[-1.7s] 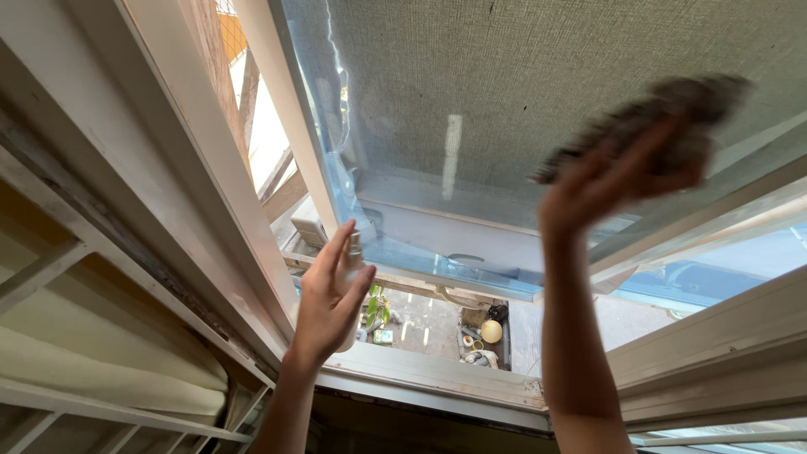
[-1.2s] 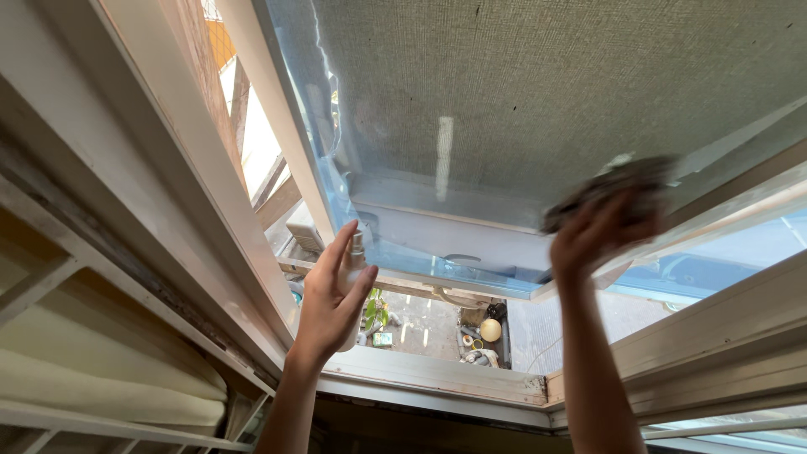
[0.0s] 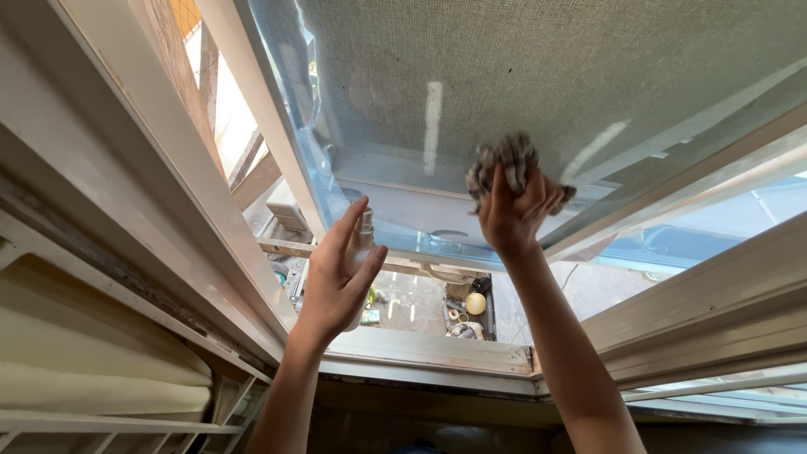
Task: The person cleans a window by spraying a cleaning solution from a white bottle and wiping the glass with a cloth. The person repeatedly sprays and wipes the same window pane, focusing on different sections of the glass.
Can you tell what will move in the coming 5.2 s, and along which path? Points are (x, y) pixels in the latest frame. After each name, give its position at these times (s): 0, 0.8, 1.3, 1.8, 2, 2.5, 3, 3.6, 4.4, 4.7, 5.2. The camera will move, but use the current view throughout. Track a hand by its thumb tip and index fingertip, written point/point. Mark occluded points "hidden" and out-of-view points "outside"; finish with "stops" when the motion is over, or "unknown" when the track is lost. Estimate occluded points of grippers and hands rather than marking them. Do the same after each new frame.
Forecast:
white spray bottle: (359, 266) (343, 277) (356, 269) (361, 268) (369, 269) (349, 262) (396, 213) (374, 224) (339, 241) (337, 226) (342, 232)
checkered cloth: (513, 174) (535, 189) (551, 130) (642, 148) (556, 130) (657, 137) (542, 191) (500, 167) (482, 176) (548, 182) (543, 190)
left hand: (382, 251)/(364, 202) (366, 257)/(344, 209) (379, 251)/(358, 203) (386, 252)/(366, 204) (392, 251)/(373, 204) (376, 241)/(352, 192) (425, 203)/(404, 134) (464, 206)/(458, 135) (364, 250)/(358, 156) (360, 234)/(351, 153) (364, 229)/(360, 158)
right hand: (497, 184)/(507, 159) (518, 196)/(525, 172) (527, 155)/(558, 128) (609, 164)/(653, 142) (532, 147)/(572, 125) (606, 158)/(652, 137) (521, 192)/(534, 177) (465, 181)/(462, 161) (460, 183)/(462, 159) (528, 193)/(544, 163) (524, 203)/(541, 173)

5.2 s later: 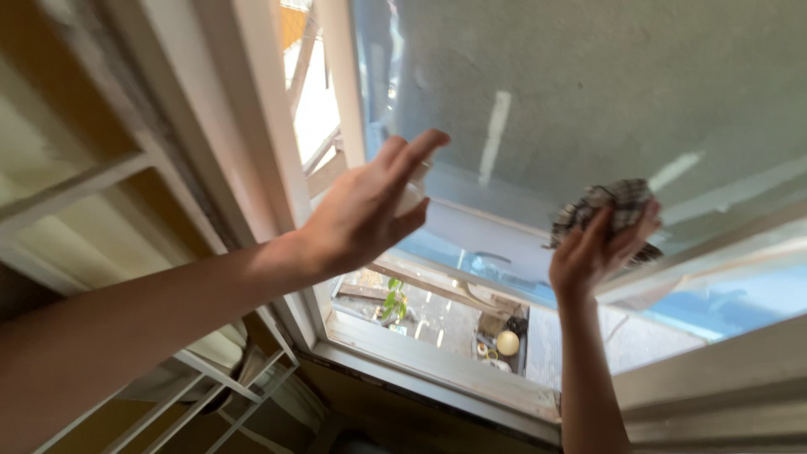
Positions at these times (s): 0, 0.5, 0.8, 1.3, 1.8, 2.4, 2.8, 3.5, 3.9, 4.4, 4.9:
white spray bottle: (407, 202) (420, 218) (397, 213) (366, 200) (358, 207) (361, 215) (370, 221) (375, 224) (373, 224) (374, 227) (364, 222)
checkered cloth: (605, 217) (619, 197) (489, 173) (567, 144) (546, 195) (463, 210) (652, 171) (668, 193) (506, 169) (660, 128) (576, 201)
left hand: (427, 205)/(440, 136) (432, 227)/(450, 154) (407, 230)/(431, 153) (381, 222)/(381, 132) (367, 232)/(374, 142) (366, 238)/(377, 148) (374, 246)/(392, 157) (376, 251)/(397, 165) (373, 250)/(398, 163) (373, 252)/(393, 166) (364, 247)/(384, 161)
right hand: (583, 227)/(607, 200) (582, 208)/(613, 179) (475, 189)/(460, 169) (522, 145)/(540, 122) (514, 196)/(512, 175) (450, 217)/(434, 199) (612, 179)/(668, 153) (632, 203)/(682, 176) (490, 180)/(486, 156) (612, 133)/(667, 107) (547, 201)/(572, 181)

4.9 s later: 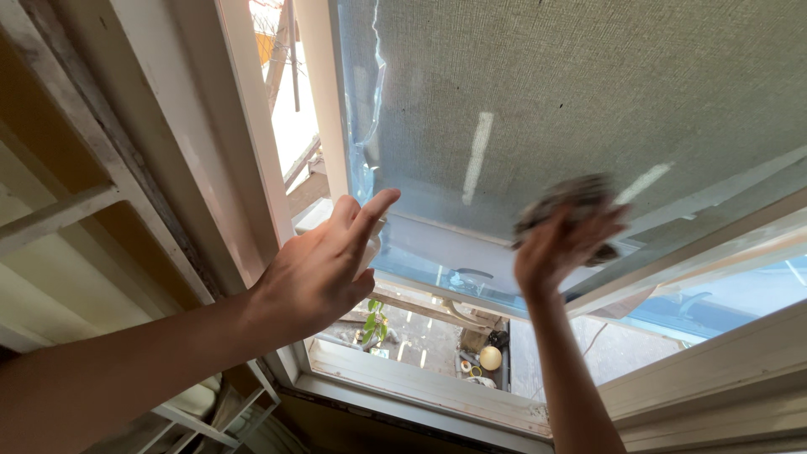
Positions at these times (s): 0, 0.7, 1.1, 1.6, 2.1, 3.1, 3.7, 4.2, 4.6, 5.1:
white spray bottle: (369, 251) (367, 251) (368, 248) (372, 254) (370, 254) (430, 263) (426, 266) (422, 262) (407, 255) (388, 257)
checkered cloth: (570, 216) (488, 213) (419, 137) (577, 215) (487, 205) (794, 217) (686, 247) (592, 192) (764, 125) (631, 202)
left hand: (370, 277)/(388, 187) (367, 277)/(385, 186) (366, 270)/(384, 182) (370, 276)/(391, 189) (376, 272)/(393, 187) (428, 287)/(464, 200) (432, 292)/(462, 199) (425, 284)/(458, 197) (414, 281)/(439, 191) (395, 275)/(413, 191)
right hand: (540, 216)/(566, 196) (471, 218)/(460, 196) (393, 155)/(387, 125) (557, 201)/(565, 190) (468, 213)/(463, 193) (746, 234)/(800, 213) (654, 252)/(693, 238) (568, 197)/(573, 178) (663, 129)/(706, 101) (591, 202)/(605, 179)

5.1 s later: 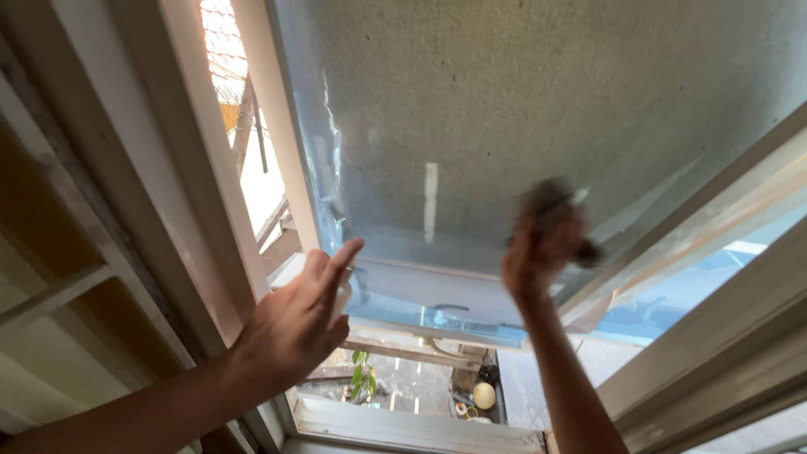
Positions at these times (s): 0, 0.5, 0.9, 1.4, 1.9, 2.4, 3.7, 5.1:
white spray bottle: (339, 300) (321, 303) (319, 302) (316, 301) (330, 300) (360, 297) (364, 304) (337, 301)
checkered cloth: (554, 221) (420, 186) (531, 99) (461, 201) (380, 232) (609, 220) (623, 256) (526, 232)
left hand: (350, 316)/(352, 239) (326, 325)/(330, 240) (324, 321)/(326, 238) (322, 323)/(321, 238) (342, 321)/(347, 236) (368, 324)/(383, 237) (372, 332)/(381, 247) (343, 324)/(354, 242)
right hand: (522, 225)/(527, 204) (396, 203)/(385, 182) (480, 115)/(500, 81) (431, 210)/(422, 188) (358, 246)/(347, 229) (580, 237)/(604, 217) (605, 262)/(623, 249) (506, 245)/(528, 233)

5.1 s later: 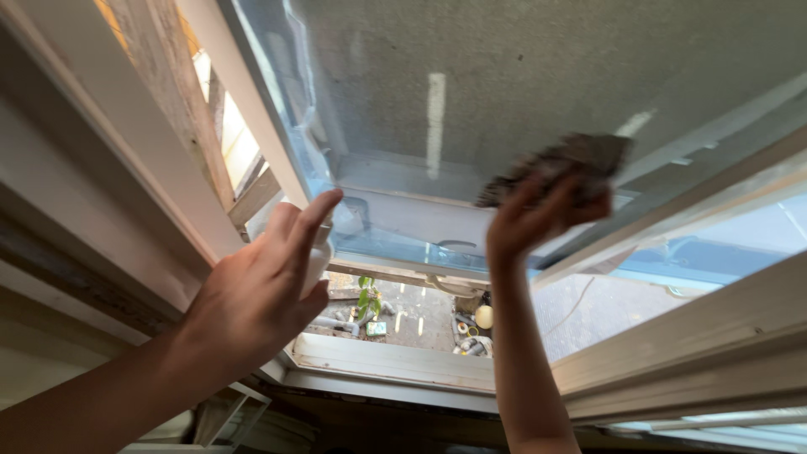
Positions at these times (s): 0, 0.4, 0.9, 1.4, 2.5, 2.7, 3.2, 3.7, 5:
white spray bottle: (315, 262) (304, 267) (293, 261) (282, 263) (287, 264) (291, 264) (300, 266) (306, 271) (337, 280)
checkered cloth: (564, 169) (435, 230) (384, 211) (398, 163) (380, 252) (378, 249) (418, 200) (434, 224) (541, 229)
left hand: (326, 290)/(336, 185) (313, 293)/(318, 188) (299, 291)/(300, 187) (292, 289)/(289, 186) (293, 289)/(300, 191) (294, 290)/(304, 192) (303, 294)/(315, 196) (306, 298)/(328, 196) (347, 310)/(358, 211)
right hand: (535, 185)/(566, 171) (431, 236)/(433, 241) (360, 216)/(358, 208) (388, 181)/(386, 180) (357, 264)/(360, 261) (366, 262)/(368, 257) (413, 208)/(411, 202) (431, 240)/(437, 239) (529, 228)/(555, 218)

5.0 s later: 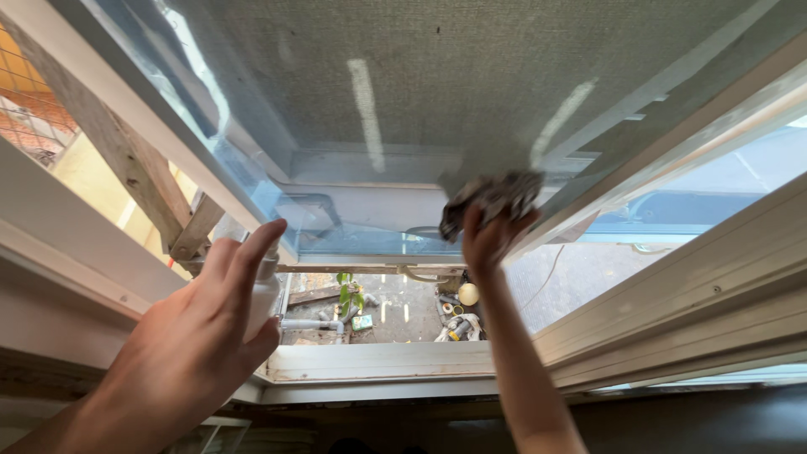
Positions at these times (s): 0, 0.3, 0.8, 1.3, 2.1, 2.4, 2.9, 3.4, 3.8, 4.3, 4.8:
white spray bottle: (260, 300) (265, 300) (266, 308) (277, 310) (277, 303) (276, 308) (270, 313) (275, 313) (278, 317) (281, 317) (288, 326)
checkered cloth: (492, 202) (479, 247) (562, 171) (501, 251) (575, 226) (629, 192) (645, 181) (538, 242) (519, 256) (609, 203) (565, 121)
left hand: (277, 330)/(272, 221) (282, 334)/(273, 223) (285, 332)/(274, 225) (296, 336)/(288, 231) (290, 335)/(288, 231) (288, 337)/(287, 233) (285, 339)/(285, 235) (289, 338)/(289, 238) (293, 343)/(290, 241) (292, 345)/(292, 245) (294, 354)/(301, 253)
right hand: (479, 203)/(504, 188) (471, 245)/(491, 243) (550, 174)/(591, 167) (502, 248)/(529, 237) (562, 221)/(601, 222) (617, 189)/(668, 189) (631, 173)/(677, 175) (533, 235)/(559, 241) (514, 250)/(536, 254) (596, 197)/(657, 204) (520, 143)/(568, 117)

